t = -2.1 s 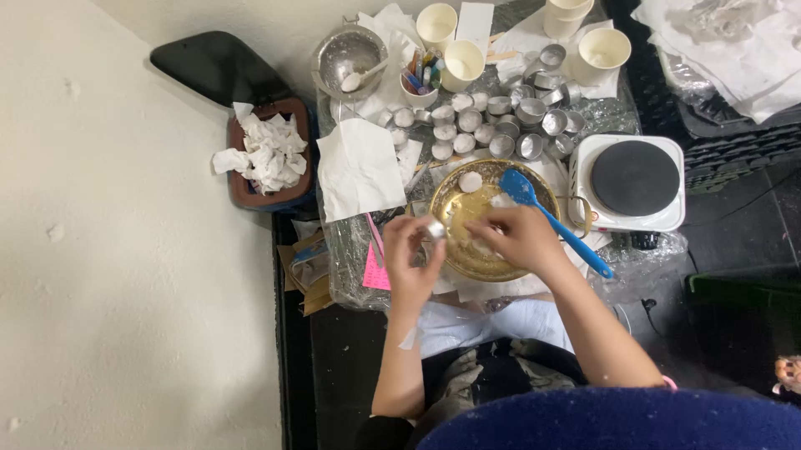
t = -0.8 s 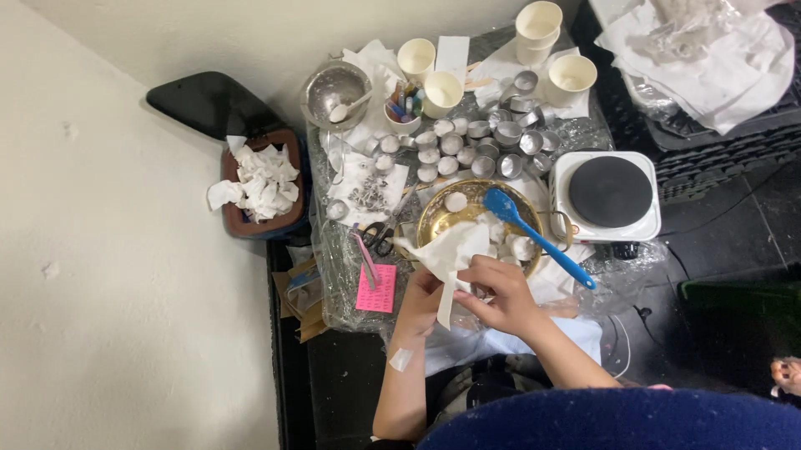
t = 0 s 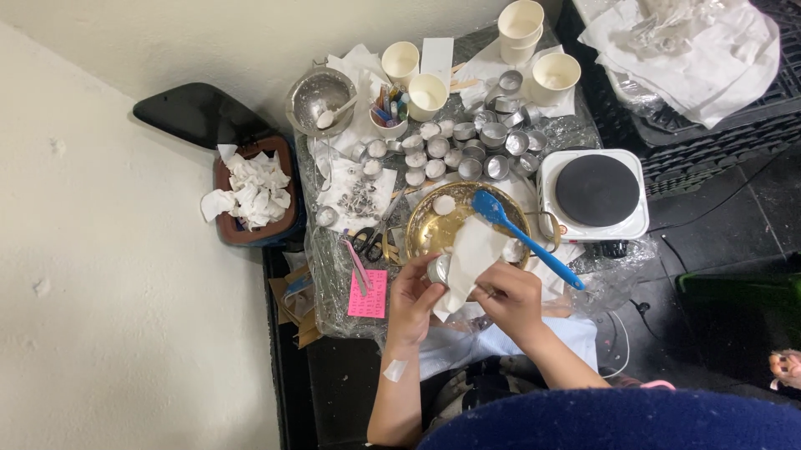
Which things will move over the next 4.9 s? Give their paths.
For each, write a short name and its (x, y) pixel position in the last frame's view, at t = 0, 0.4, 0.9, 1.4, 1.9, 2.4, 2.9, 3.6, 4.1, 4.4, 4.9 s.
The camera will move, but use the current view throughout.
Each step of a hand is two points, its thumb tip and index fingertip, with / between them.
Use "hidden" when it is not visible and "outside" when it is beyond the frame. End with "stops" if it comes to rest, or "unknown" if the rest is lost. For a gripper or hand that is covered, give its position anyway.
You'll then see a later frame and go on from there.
tealight in metal cup: (439, 269) (448, 259) (459, 246) (602, 190) stops
white paper towel: (471, 260) (427, 255) (579, 247) (789, 287) (522, 261) (356, 287) (398, 272) (402, 240) (399, 252) (395, 253) (395, 213)
blue silicone spatula: (523, 236) (523, 236) (523, 236) (523, 236) (523, 236) (528, 237) (465, 267) (442, 243) stops
left hand: (444, 287)/(436, 255) (450, 297)/(440, 262) (457, 258)/(461, 232) (603, 205)/(597, 159) (497, 277)/(500, 264) (332, 297)/(342, 283) (396, 268)/(381, 260) (399, 213)/(394, 211) (395, 228)/(396, 223) (392, 228)/(393, 223) (396, 209)/(395, 196)
right hand: (474, 286)/(472, 273) (464, 299)/(453, 289) (608, 262)/(605, 258) outside (548, 278)/(548, 261) (556, 274)/(569, 253) (469, 326)/(460, 306) (546, 260)/(556, 245) (546, 257)/(560, 249) (541, 263)/(554, 258) (566, 278)/(568, 267)

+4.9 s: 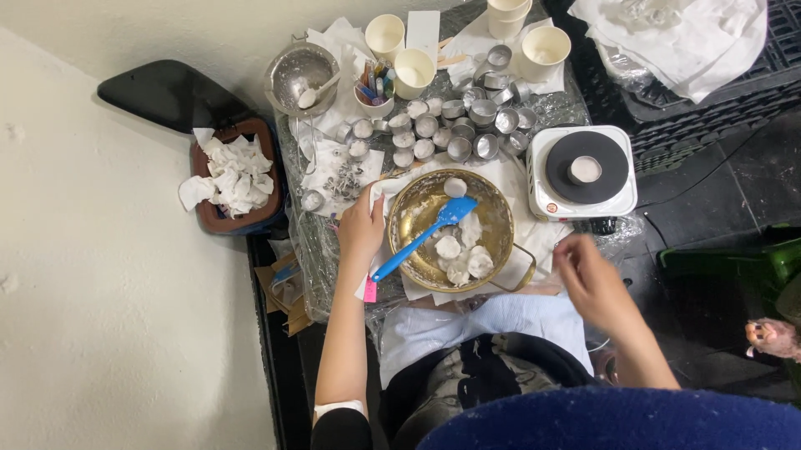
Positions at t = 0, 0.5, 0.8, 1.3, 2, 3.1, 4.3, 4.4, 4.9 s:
white paper towel: (379, 200) (382, 196) (381, 195) (380, 195) (376, 196) (385, 240) (349, 261) (349, 250) (336, 231)
left hand: (380, 196)/(378, 182) (383, 192)/(382, 177) (383, 187)/(383, 176) (383, 188)/(382, 177) (382, 189)/(380, 176) (390, 233)/(392, 222) (336, 241)/(318, 230) (336, 226)/(329, 214) (379, 164)/(364, 148)
right hand: (553, 264)/(555, 253) (528, 209)/(517, 205) (535, 222)/(522, 217) (528, 248)/(516, 244) (512, 196)/(505, 193) (483, 213)/(495, 209) (530, 245)/(534, 235) (533, 245)/(535, 231) (540, 243)/(527, 229)

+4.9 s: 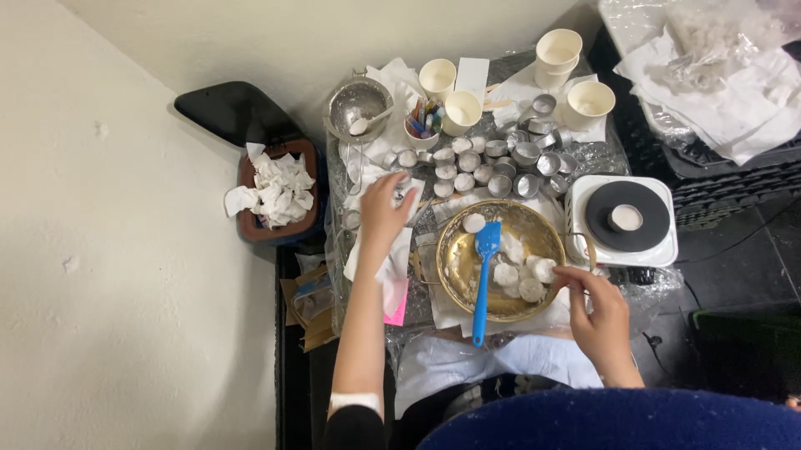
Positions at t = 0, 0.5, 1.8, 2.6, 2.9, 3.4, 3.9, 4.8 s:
tealight in metal cup: (443, 156) (444, 161) (492, 257) (503, 262) (506, 263) (507, 265) (507, 269) (508, 279)
left hand: (417, 190)/(404, 174) (456, 182)/(448, 167) (505, 270)/(488, 241) (507, 273)/(491, 250) (508, 276)/(490, 255) (509, 283)/(491, 258) (512, 290)/(493, 259) (511, 306)/(505, 263)
right hand: (571, 283)/(559, 268) (523, 257)/(518, 246) (533, 270)/(540, 255) (532, 269)/(527, 265) (534, 269)/(525, 264) (532, 269)/(524, 262) (533, 270)/(523, 262) (535, 282)/(520, 266)

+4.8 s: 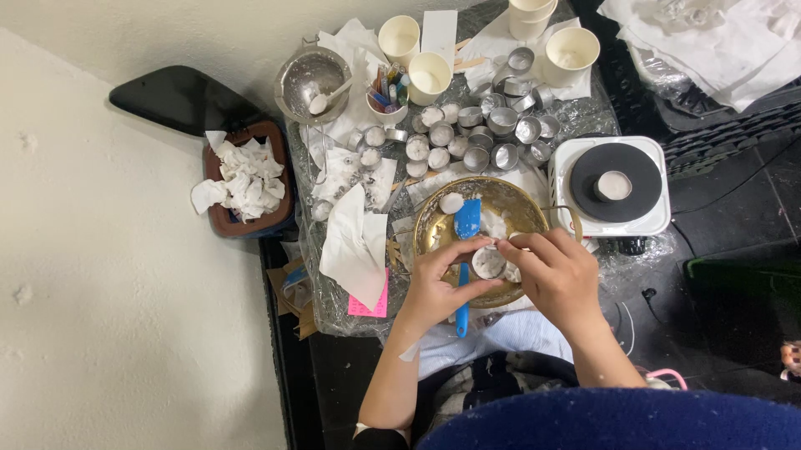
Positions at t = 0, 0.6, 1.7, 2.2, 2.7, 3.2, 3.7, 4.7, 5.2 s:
tealight in metal cup: (488, 261) (487, 259) (493, 251) (484, 247) (485, 250) (484, 249) (469, 244) (478, 248) (483, 249)
left hand: (496, 284)/(487, 240) (497, 280)/(487, 237) (493, 270)/(475, 232) (494, 265)/(459, 229) (497, 270)/(457, 231) (498, 268)/(460, 231) (456, 256)/(462, 219) (471, 259)/(478, 226) (479, 262)/(480, 226)
right hand: (520, 257)/(502, 243) (525, 253)/(505, 222) (503, 273)/(504, 238) (508, 265)/(511, 259) (514, 253)/(504, 238) (518, 251)/(525, 243) (517, 244)/(512, 230) (509, 250)/(508, 242) (512, 245)/(512, 241)

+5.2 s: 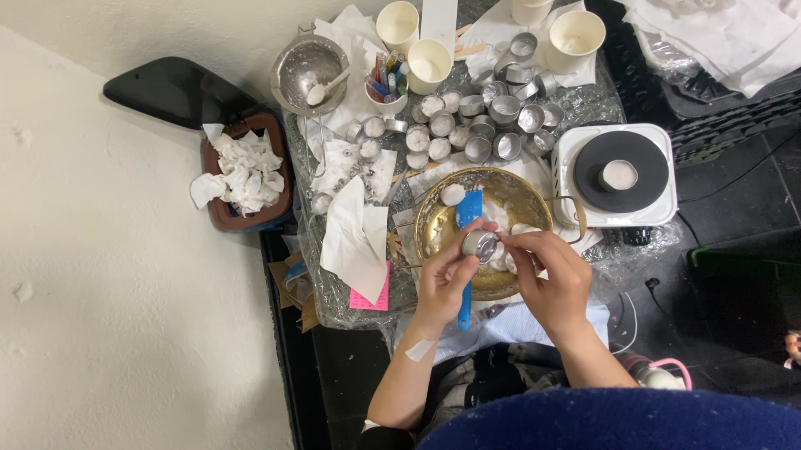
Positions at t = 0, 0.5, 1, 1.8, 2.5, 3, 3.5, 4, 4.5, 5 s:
tealight in metal cup: (481, 246) (484, 250) (486, 255) (472, 252) (469, 252) (470, 257) (486, 258) (485, 263) stops
left hand: (477, 260)/(478, 223) (479, 262)/(487, 227) (482, 264)/(490, 232) (463, 259)/(477, 229) (450, 254)/(475, 229) (464, 256)/(473, 236) (482, 274)/(491, 234) (484, 282)/(488, 240) (490, 292)/(493, 256) (490, 288)/(490, 247)
right hand: (510, 243)/(510, 239) (513, 245)/(513, 241) (513, 246)/(513, 243) (528, 235)/(513, 210) (520, 248)/(521, 239) (497, 275)/(498, 267) (498, 278)/(499, 269) (501, 279)/(499, 273) (511, 270)/(510, 265) (505, 282)/(502, 278)

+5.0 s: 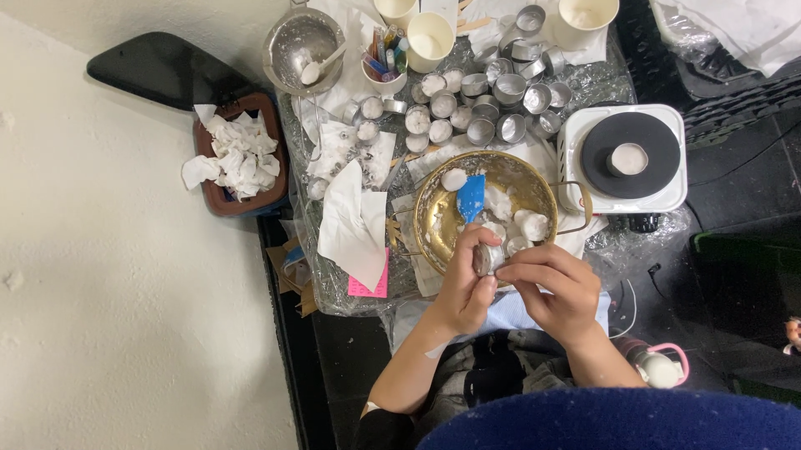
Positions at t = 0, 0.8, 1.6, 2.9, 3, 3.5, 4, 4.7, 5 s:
left hand: (492, 279)/(493, 237) (488, 277)/(490, 233) (499, 275)/(492, 250) (507, 276)/(497, 240) (506, 268)/(499, 228) (459, 242)/(482, 235) (490, 260)/(488, 228) (486, 253)/(497, 225) (496, 268)/(495, 232)
right hand: (508, 273)/(505, 269) (504, 268)/(504, 263) (506, 265)/(508, 262) (517, 236)/(523, 226) (516, 238)/(526, 220) (536, 251)/(532, 246) (519, 268)/(519, 260) (512, 267)/(514, 258) (510, 266)/(511, 257)

